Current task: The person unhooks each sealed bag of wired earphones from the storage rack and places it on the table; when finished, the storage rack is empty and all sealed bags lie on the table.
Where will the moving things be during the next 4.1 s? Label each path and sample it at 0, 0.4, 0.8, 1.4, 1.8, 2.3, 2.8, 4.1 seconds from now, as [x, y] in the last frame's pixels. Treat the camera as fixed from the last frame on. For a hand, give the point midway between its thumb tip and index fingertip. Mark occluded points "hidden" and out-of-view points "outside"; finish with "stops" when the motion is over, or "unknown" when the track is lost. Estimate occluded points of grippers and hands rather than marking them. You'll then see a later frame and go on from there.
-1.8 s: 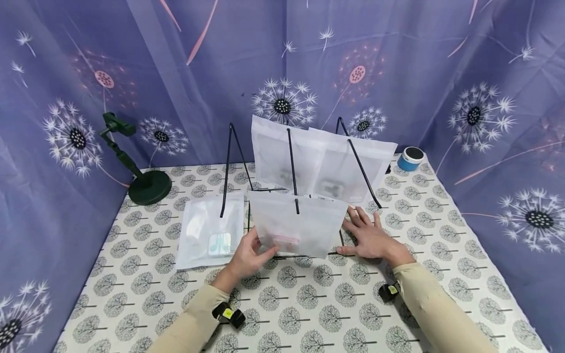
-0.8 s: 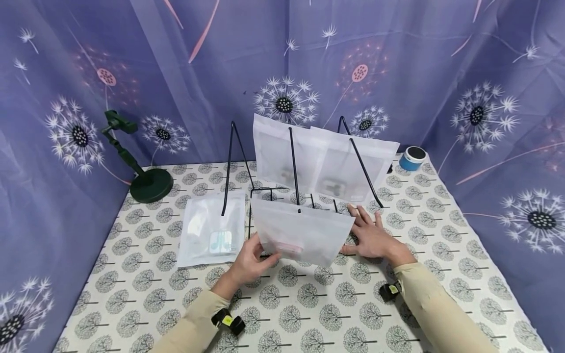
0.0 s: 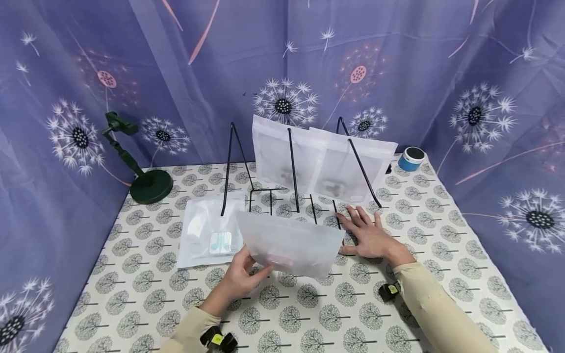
sealed bag with pink earphones: [290, 246] [278, 251] [261, 255] [214, 256] [175, 241] [149, 231] [147, 227] [129, 234]
left hand: [275, 256] [265, 262] [253, 267] [215, 269] [180, 264] [152, 256] [134, 256] [103, 257]

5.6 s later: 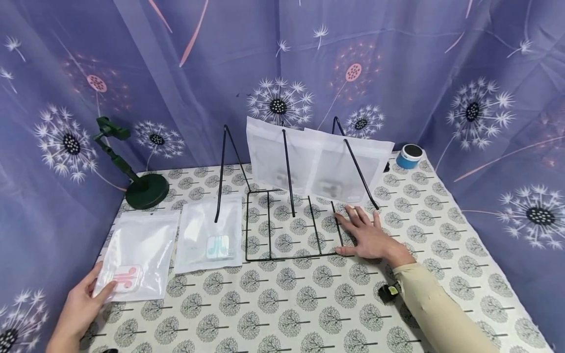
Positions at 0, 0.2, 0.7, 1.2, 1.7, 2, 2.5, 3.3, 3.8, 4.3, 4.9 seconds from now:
left hand: [110, 273] [111, 273] [116, 275] [114, 274] [131, 257] [149, 247] [179, 236] [220, 232] [237, 234] [246, 233] [254, 235]

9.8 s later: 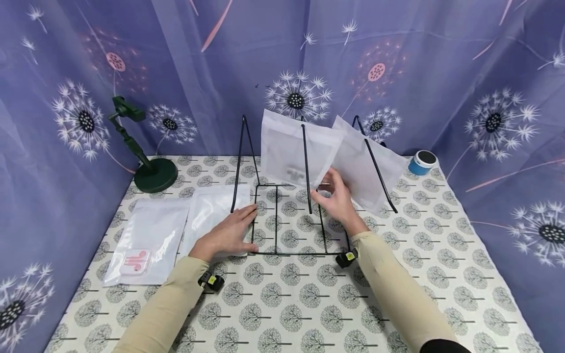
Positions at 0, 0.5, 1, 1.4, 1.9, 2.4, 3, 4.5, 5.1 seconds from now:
sealed bag with white earphones: [298, 153] [299, 153] [300, 153] [301, 154] [301, 155] [301, 160] [301, 165] [304, 178] [304, 183]
right hand: [319, 180] [311, 176] [308, 177] [309, 180] [312, 181] [314, 185] [316, 190] [317, 200] [317, 204]

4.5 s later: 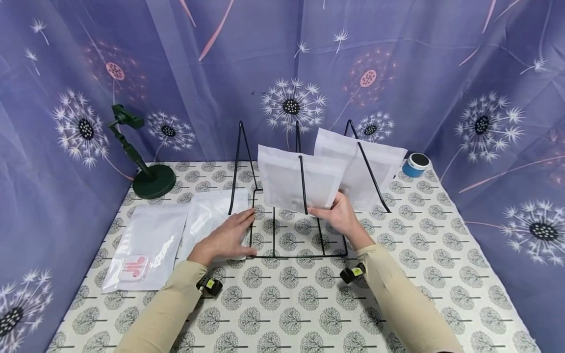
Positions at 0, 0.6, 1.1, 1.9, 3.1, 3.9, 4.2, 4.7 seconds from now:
sealed bag with white earphones: [300, 181] [300, 186] [301, 190] [302, 198] [303, 209] [303, 215] [304, 218] [305, 223]
right hand: [313, 202] [314, 206] [315, 209] [318, 214] [321, 219] [323, 224] [324, 227] [324, 231]

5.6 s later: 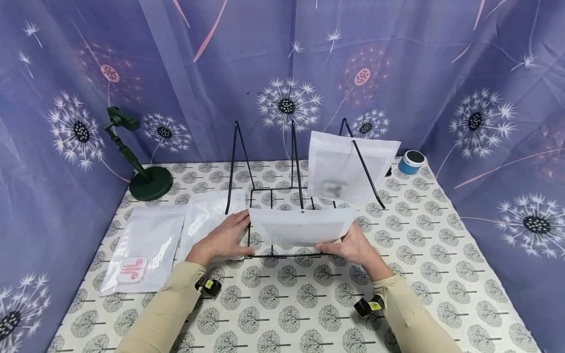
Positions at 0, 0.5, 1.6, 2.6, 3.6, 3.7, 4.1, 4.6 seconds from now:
sealed bag with white earphones: [302, 227] [305, 231] [343, 236] [362, 229] [379, 221] [380, 221] [385, 221] [380, 220]
right hand: [319, 233] [320, 237] [353, 244] [376, 246] [394, 243] [396, 243] [402, 243] [401, 238]

